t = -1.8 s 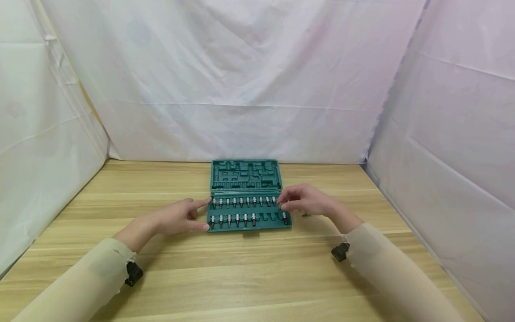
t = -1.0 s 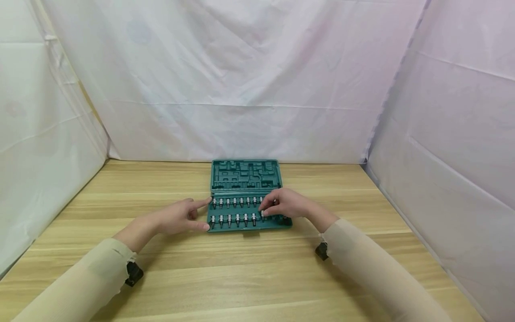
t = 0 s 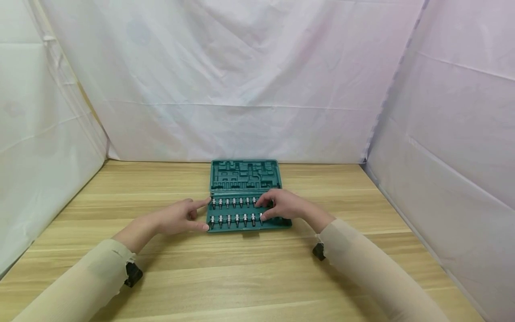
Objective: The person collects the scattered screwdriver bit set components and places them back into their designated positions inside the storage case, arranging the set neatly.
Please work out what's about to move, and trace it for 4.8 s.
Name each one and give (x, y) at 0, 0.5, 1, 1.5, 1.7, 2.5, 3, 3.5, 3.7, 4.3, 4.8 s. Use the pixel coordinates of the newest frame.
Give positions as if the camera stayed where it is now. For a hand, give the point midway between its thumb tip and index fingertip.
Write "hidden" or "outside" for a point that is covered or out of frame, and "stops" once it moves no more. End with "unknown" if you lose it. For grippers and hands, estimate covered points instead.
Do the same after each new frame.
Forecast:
silver and black screwdriver bit: (307, 210) (307, 210) (307, 210) (307, 210) (307, 210) (307, 210) (307, 210) (308, 207) (308, 208) (307, 199) (300, 195)
right hand: (258, 215) (257, 215) (257, 214) (257, 214) (257, 215) (283, 200) (305, 201) (311, 207) (310, 208) (311, 201) (302, 193)

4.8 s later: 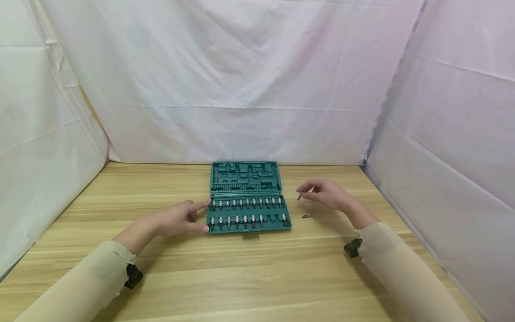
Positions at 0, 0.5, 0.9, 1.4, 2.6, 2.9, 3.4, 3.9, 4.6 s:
silver and black screwdriver bit: (300, 196) (288, 198) (279, 202) (271, 215) (269, 218) stops
right hand: (302, 194) (290, 197) (280, 201) (271, 214) (268, 215) (266, 215) (265, 215) (265, 215) (275, 207)

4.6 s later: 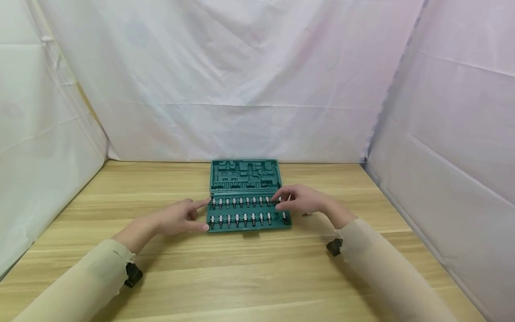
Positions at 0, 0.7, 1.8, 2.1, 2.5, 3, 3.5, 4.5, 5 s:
silver and black screwdriver bit: (307, 214) (307, 214) (307, 213) (305, 208) (300, 204) (294, 202) (287, 204) (277, 217) (277, 217)
right hand: (275, 206) (301, 209) (310, 215) (309, 210) (302, 204) (295, 202) (287, 203) (275, 213) (275, 213)

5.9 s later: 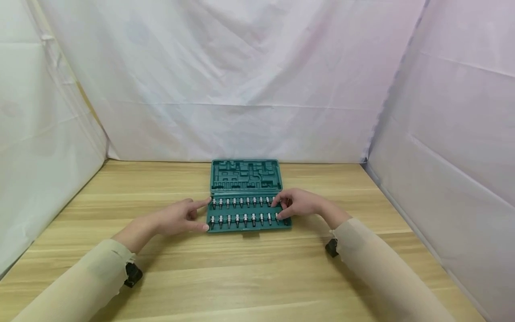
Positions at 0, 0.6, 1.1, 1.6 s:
right hand: (275, 214) (276, 212) (284, 174) (284, 158)

